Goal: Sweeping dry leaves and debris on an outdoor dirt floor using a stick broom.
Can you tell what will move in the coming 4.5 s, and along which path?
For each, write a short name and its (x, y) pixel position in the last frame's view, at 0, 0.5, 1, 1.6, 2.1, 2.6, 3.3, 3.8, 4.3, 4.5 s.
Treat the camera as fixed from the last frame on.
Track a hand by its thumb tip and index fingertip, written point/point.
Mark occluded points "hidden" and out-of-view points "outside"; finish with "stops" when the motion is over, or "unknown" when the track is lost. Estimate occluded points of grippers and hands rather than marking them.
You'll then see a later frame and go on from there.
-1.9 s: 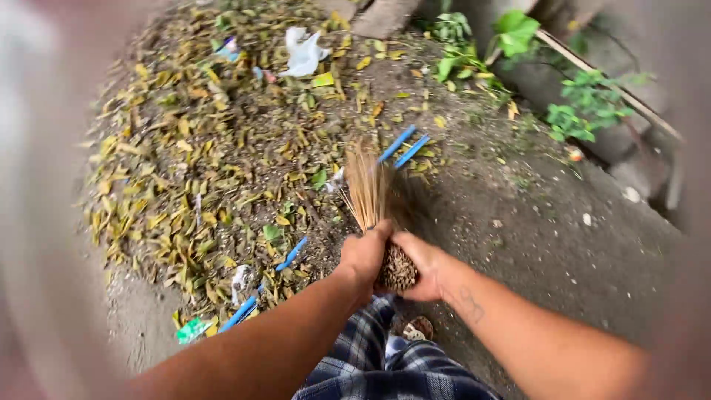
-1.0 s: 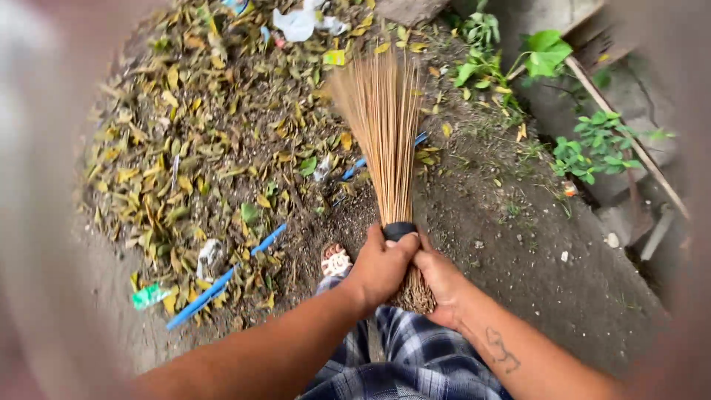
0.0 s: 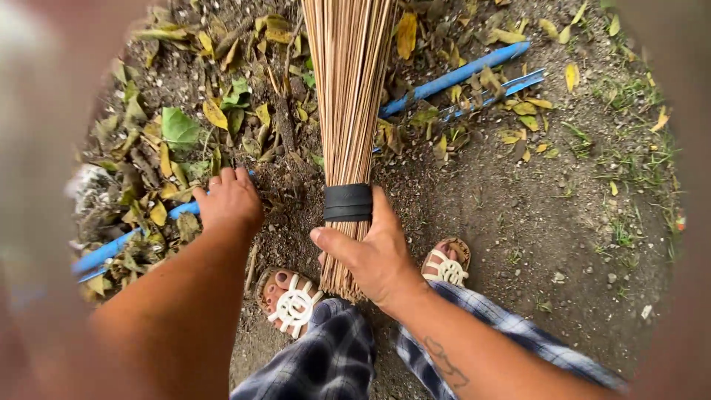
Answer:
stick broom: (349, 133) (328, 120) (335, 71) hidden hidden hidden hidden hidden hidden hidden
blue plastic pipe: (306, 149) (311, 151) (171, 99) hidden hidden hidden hidden hidden hidden hidden
left hand: (245, 184)/(241, 179) (257, 201)/(240, 190) (187, 154)/(182, 125) unknown
right hand: (318, 235)/(339, 202) (292, 222)/(317, 192) (280, 227)/(321, 185) unknown

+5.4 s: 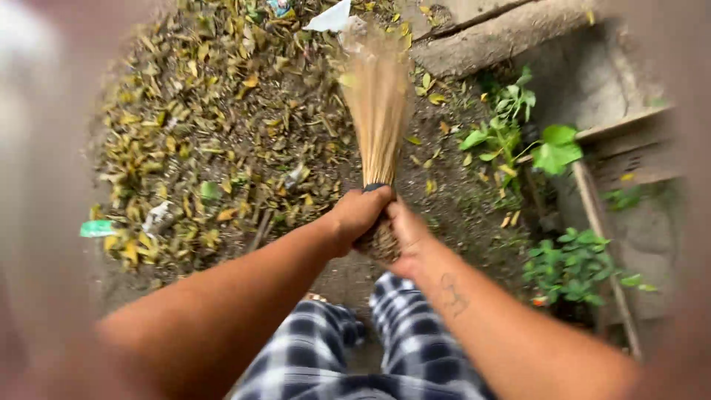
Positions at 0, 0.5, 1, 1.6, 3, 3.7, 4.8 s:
stick broom: (378, 144) (423, 163) (512, 201) (476, 78) outside outside outside
left hand: (390, 193)/(389, 209) (434, 175)/(434, 193) (450, 143)/(441, 162) (425, 72)/(421, 106) (411, 64)/(410, 85) outside/(438, 15) outside/(409, 2)
right hand: (378, 197)/(360, 202) (422, 186)/(400, 194) (487, 192)/(479, 205) (505, 104)/(491, 123) outside outside outside

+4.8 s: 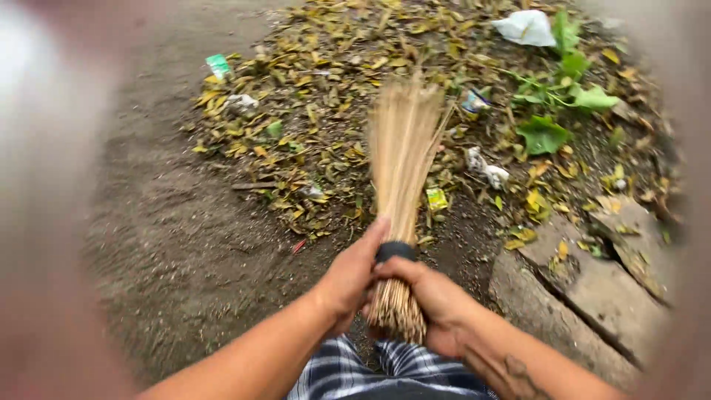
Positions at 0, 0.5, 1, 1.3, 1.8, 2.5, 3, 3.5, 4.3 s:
stick broom: (400, 206) (411, 267) (360, 167) (316, 298) (459, 136) (303, 222) (107, 272) (233, 177) (312, 139)
left hand: (379, 223)/(392, 242) (455, 262)/(466, 287) (396, 216)/(401, 232) (353, 260)/(371, 275) (441, 211)/(446, 209) (321, 224)/(339, 245) (141, 270)/(170, 278) (225, 212)/(252, 229) (344, 144)/(351, 165)
right hand: (382, 266)/(371, 274) (437, 275)/(423, 286) (364, 221)/(350, 237) (341, 283)/(331, 310) (418, 214)/(406, 215) (308, 232)/(298, 243) (136, 289)/(130, 312) (232, 220)/(232, 228) (324, 152)/(305, 163)

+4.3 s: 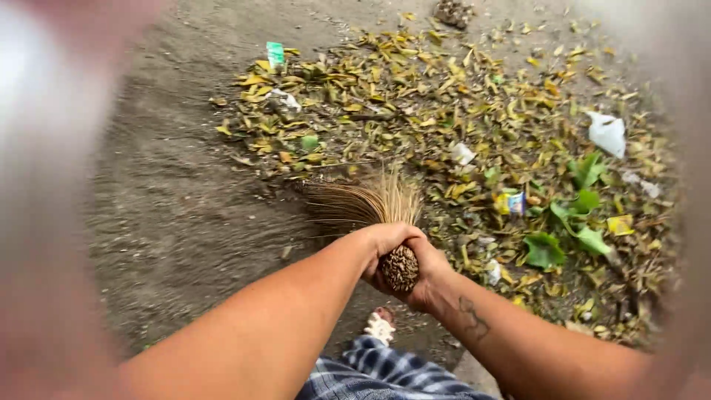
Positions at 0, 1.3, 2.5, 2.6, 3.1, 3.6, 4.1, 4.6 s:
stick broom: (391, 219) (549, 214) (394, 250) (407, 288) (574, 234) (190, 176) (279, 90) (81, 135)
left hand: (423, 240)/(423, 263) (501, 257)/(502, 272) (442, 271)/(431, 283) (460, 285)/(467, 301) (527, 258)/(524, 272) (238, 190)/(253, 200) (266, 118)/(284, 146) (127, 125)/(153, 148)
right hand: (399, 238)/(374, 240) (476, 253)/(462, 254) (429, 283)/(417, 304) (443, 294)/(431, 314) (501, 255)/(491, 260) (229, 212)/(219, 234) (259, 132)/(260, 141) (143, 153)/(137, 176)

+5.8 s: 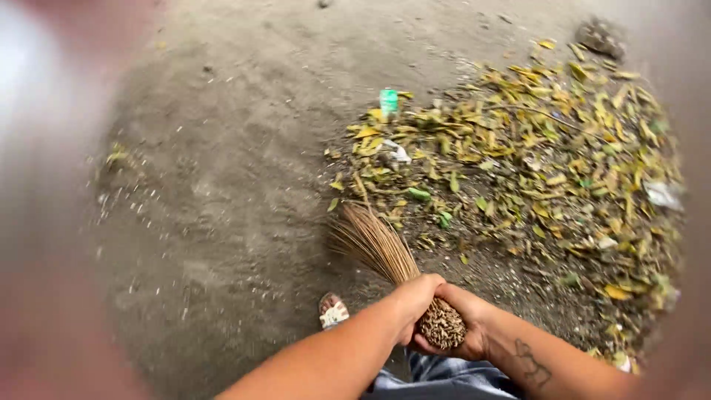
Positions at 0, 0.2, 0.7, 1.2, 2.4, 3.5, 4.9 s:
stick broom: (398, 267) (437, 258) (710, 286) (474, 287) (452, 191) (450, 153) (461, 64)
left hand: (446, 288)/(453, 306) (484, 280)/(492, 298) (675, 320)/(668, 327) (558, 311)/(531, 332) (460, 216)/(458, 236) (484, 166)/(483, 183) (428, 101)/(434, 108)
right hand: (426, 291)/(410, 306) (462, 281)/(446, 294) (635, 308)/(610, 298) (547, 321)/(522, 336) (441, 216)/(429, 217) (460, 179)/(441, 186) (409, 93)/(400, 99)

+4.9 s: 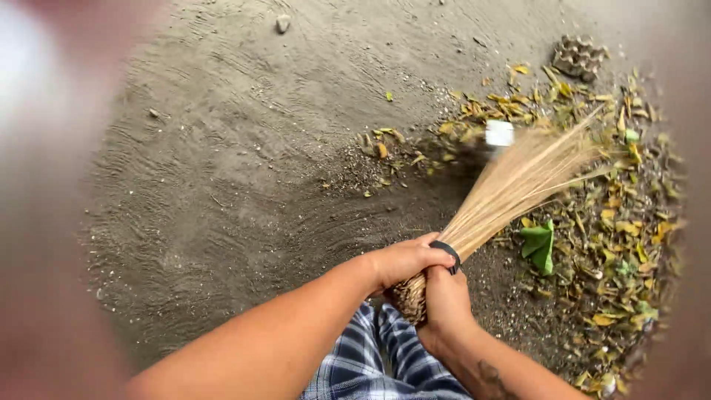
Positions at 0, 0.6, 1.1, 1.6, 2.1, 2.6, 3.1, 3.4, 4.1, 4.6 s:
stick broom: (483, 211) (426, 210) (408, 157) (640, 204) (699, 216) (680, 339) (555, 248) (670, 262) (540, 112) (679, 78)
left hand: (452, 260)/(450, 243) (452, 239)/(450, 258) (442, 181)/(425, 188) (664, 234)/(649, 253) outside/(673, 250) (706, 380)/(681, 378) (628, 293)/(555, 270) outside/(710, 320) (590, 139)/(544, 149) (663, 86)/(648, 117)
right hand: (429, 252)/(415, 249) (432, 235)/(409, 240) (428, 184)/(408, 197) (646, 225)/(620, 218) (691, 264)/(661, 261) (666, 364)/(643, 355) (581, 290)/(558, 299) (687, 298)/(663, 293) (560, 146)/(542, 160) (619, 101)/(594, 105)

